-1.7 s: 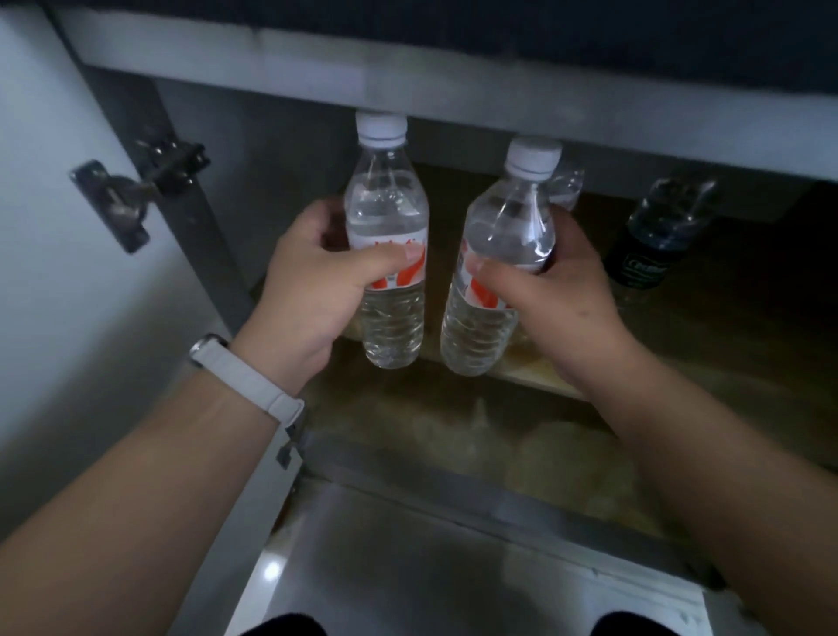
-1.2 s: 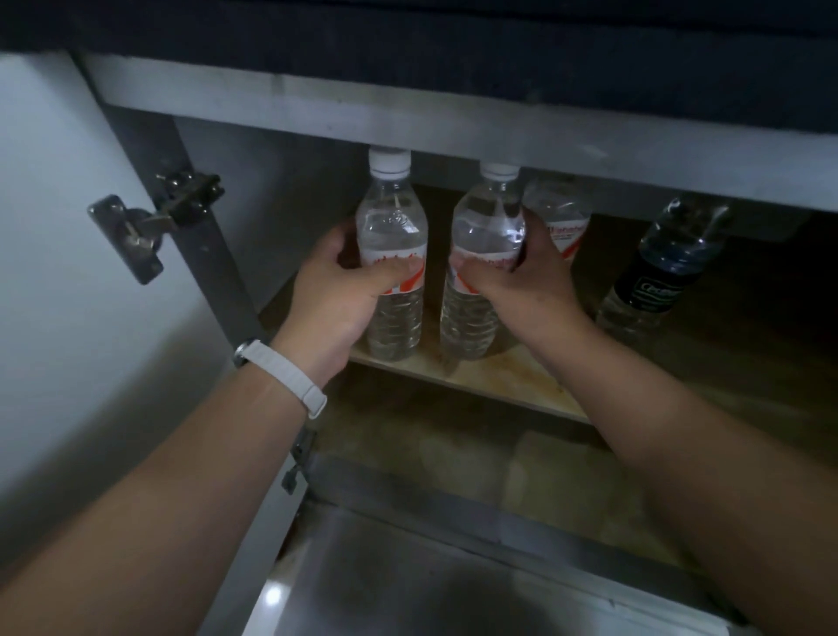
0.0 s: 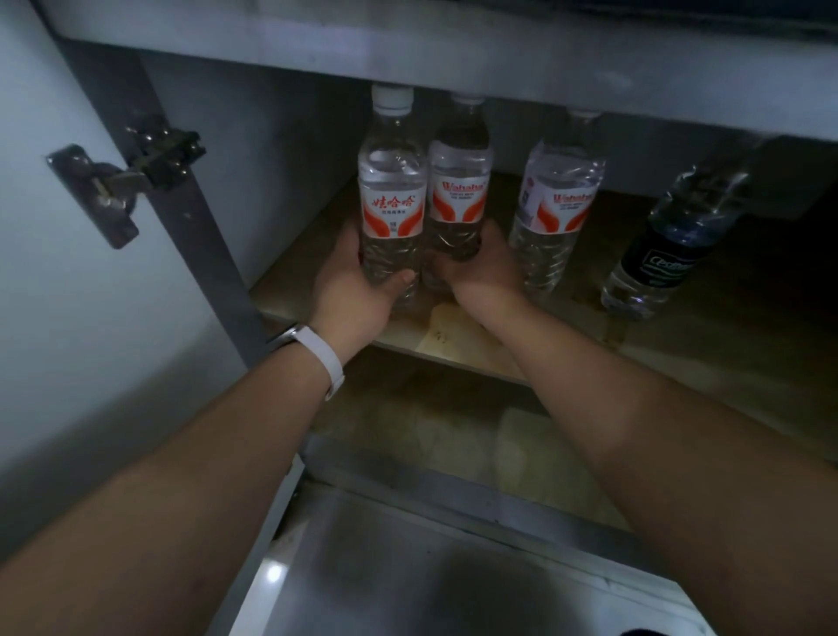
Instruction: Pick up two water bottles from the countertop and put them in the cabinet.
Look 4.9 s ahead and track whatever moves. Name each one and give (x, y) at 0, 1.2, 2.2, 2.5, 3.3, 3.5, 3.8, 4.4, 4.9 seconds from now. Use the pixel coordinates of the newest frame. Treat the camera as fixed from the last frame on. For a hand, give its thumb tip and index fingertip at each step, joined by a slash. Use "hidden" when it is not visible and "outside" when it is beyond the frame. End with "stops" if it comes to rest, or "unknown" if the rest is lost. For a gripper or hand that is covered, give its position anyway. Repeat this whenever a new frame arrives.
left hand: (412, 269)/(376, 216) (439, 466)/(432, 394) unknown
right hand: (427, 245)/(448, 229) (572, 486)/(553, 432) unknown

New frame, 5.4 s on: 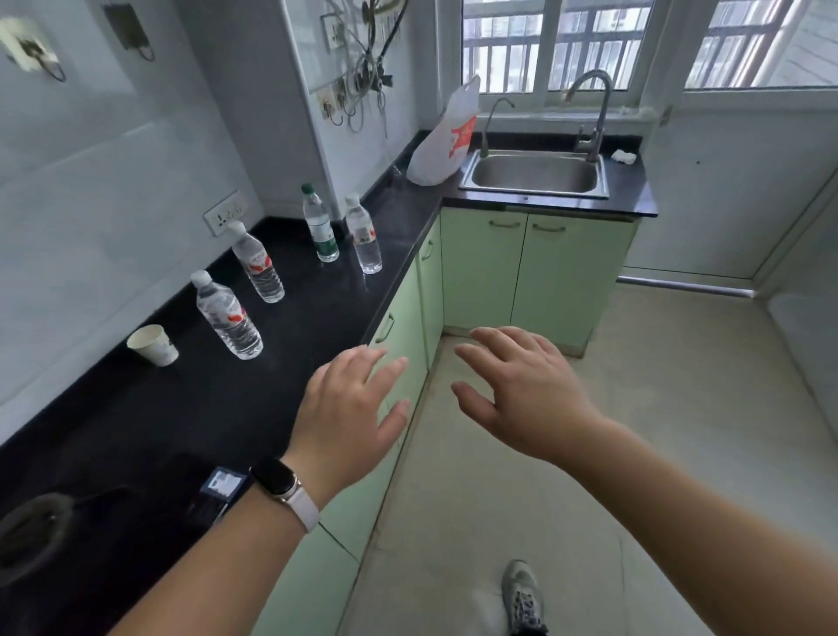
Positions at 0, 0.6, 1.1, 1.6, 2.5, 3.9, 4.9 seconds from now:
clear water bottle with white cap and red label: (229, 317) (229, 317) (229, 317) (229, 317) (225, 319) outside hidden
clear water bottle with white cap and red label: (258, 264) (258, 264) (258, 264) (258, 264) (252, 261) (252, 498) outside
left hand: (399, 400)/(394, 368) (396, 302)/(382, 288) (291, 293)/(280, 288) (221, 308)/(199, 311) (241, 297)/(203, 304) outside unknown
right hand: (461, 386)/(468, 357) (446, 278)/(441, 267) (336, 252)/(335, 247) (277, 254)/(276, 245) (242, 262)/(242, 244) (268, 515)/(212, 492) unknown

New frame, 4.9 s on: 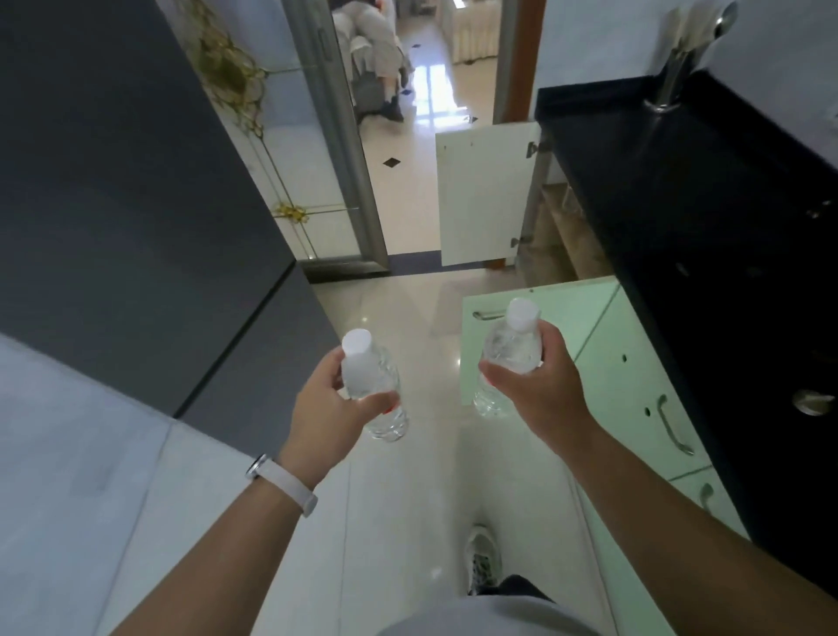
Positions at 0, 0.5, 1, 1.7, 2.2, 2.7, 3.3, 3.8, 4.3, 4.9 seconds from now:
clear water bottle with white cap and red label: (373, 387) (346, 305) (315, 225) (359, 164) (431, 118) (495, 121) (509, 138) (517, 201) (528, 245) (551, 215)
clear water bottle with white cap and red label: (508, 358) (458, 275) (398, 203) (414, 150) (482, 119) (529, 132) (522, 157) (531, 216) (537, 261) (557, 230)
left hand: (399, 401)/(370, 357) (364, 316)/(343, 282) (325, 237)/(317, 210) (367, 171)/(364, 152) (435, 128)/(437, 111) (494, 131)/(505, 118) (504, 141)/(520, 141) (513, 209)/(526, 201) (525, 253)/(539, 243) (554, 219)/(566, 209)
right hand: (480, 367)/(515, 327) (432, 278)/(463, 249) (376, 206)/(406, 181) (397, 147)/(421, 138) (467, 117)/(490, 106) (516, 129)/(543, 125) (515, 147)/(541, 158) (523, 209)/(543, 216) (530, 258)/(548, 259) (553, 228)/(568, 225)

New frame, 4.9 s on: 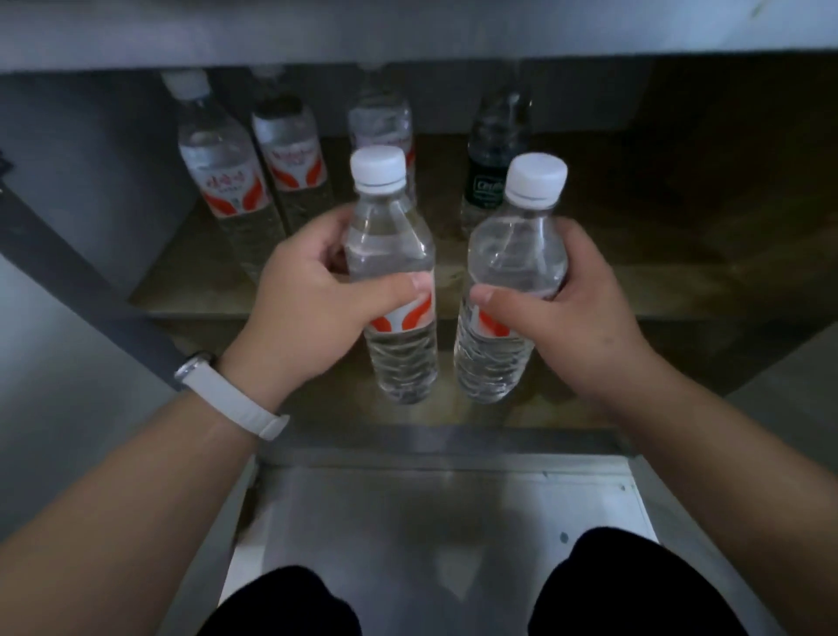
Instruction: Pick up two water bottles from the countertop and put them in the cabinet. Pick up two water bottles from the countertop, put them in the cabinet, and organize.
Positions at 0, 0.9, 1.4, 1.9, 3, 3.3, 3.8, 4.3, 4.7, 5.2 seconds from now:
clear water bottle with white cap and red label: (394, 282) (321, 196) (332, 193) (318, 193) hidden hidden hidden hidden hidden hidden
clear water bottle with white cap and red label: (509, 282) (436, 195) (433, 194) (430, 190) hidden hidden hidden hidden hidden hidden
left hand: (416, 281)/(398, 223) (346, 169)/(314, 124) (354, 171)/(324, 139) (344, 194)/(308, 140) unknown
right hand: (476, 296)/(513, 230) (396, 170)/(427, 126) (400, 185)/(434, 143) (442, 214)/(460, 162) unknown

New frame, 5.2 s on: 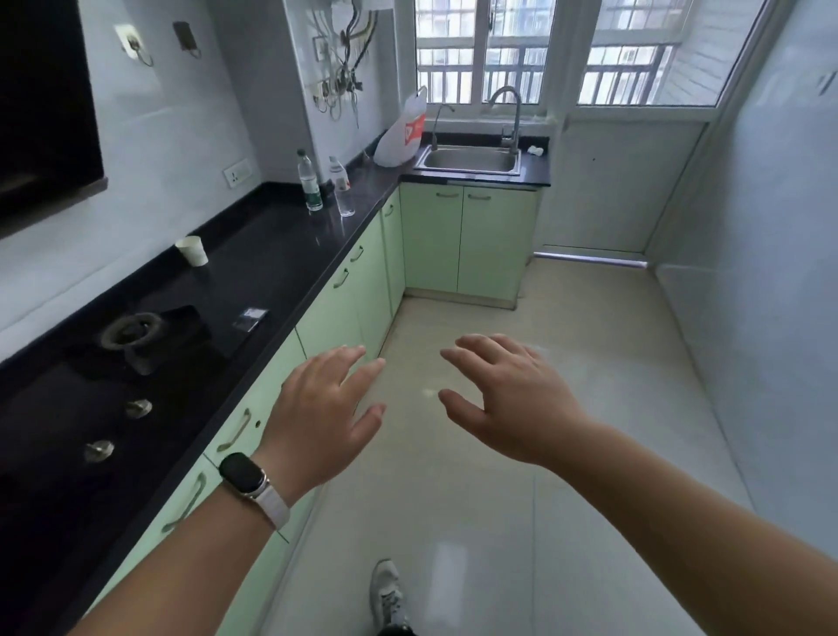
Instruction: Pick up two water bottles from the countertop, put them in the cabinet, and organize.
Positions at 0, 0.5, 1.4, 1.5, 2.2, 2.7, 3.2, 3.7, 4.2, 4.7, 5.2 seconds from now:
water bottle with green cap and green label: (309, 181) (309, 181) (309, 181) (309, 181) (309, 181) (309, 181) (309, 181) (308, 181) (310, 182) (301, 185) (334, 220)
left hand: (377, 403)/(372, 368) (334, 273)/(335, 258) (377, 181)/(372, 173) (379, 177)/(372, 170) (342, 170)/(337, 168) (316, 172)/(311, 175) (313, 172)/(293, 175) (319, 174)/(303, 173) (320, 175)/(306, 171) (313, 176)/(298, 174) (345, 207)/(329, 205)
right hand: (443, 394)/(446, 359) (374, 258)/(385, 245) (405, 181)/(403, 175) (406, 177)/(403, 172) (371, 165)/(368, 160) (343, 165)/(345, 165) (336, 170)/(343, 170) (347, 182)/(331, 174) (347, 183)/(330, 176) (340, 175)/(322, 169) (359, 195)/(340, 180)

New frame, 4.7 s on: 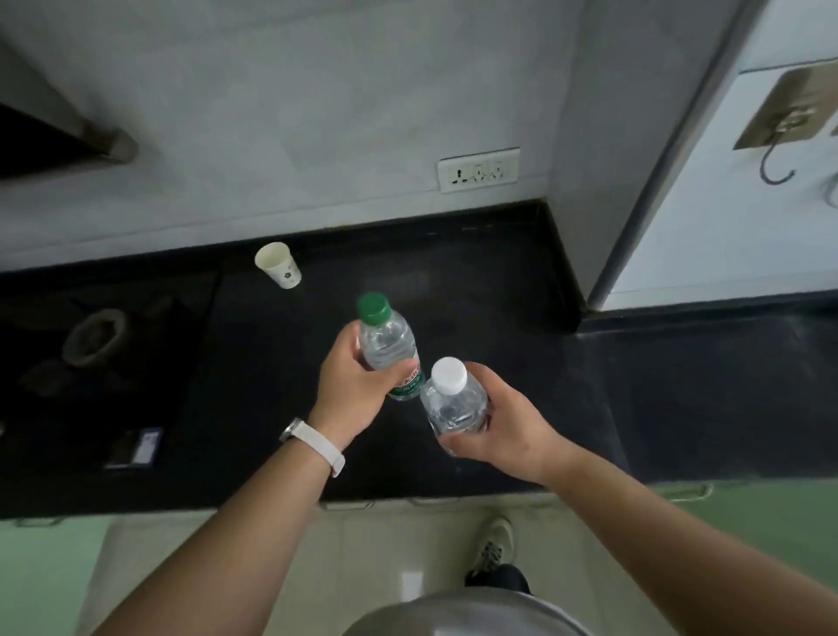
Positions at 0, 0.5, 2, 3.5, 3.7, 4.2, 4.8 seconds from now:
water bottle with green cap and green label: (390, 348) (99, 606) outside outside outside outside outside
clear water bottle with white cap and red label: (454, 399) (206, 600) outside outside outside outside outside
left hand: (416, 364)/(389, 331) (118, 635)/(60, 605) outside outside outside outside outside
right hand: (440, 444)/(445, 374) outside/(160, 593) outside outside outside outside outside

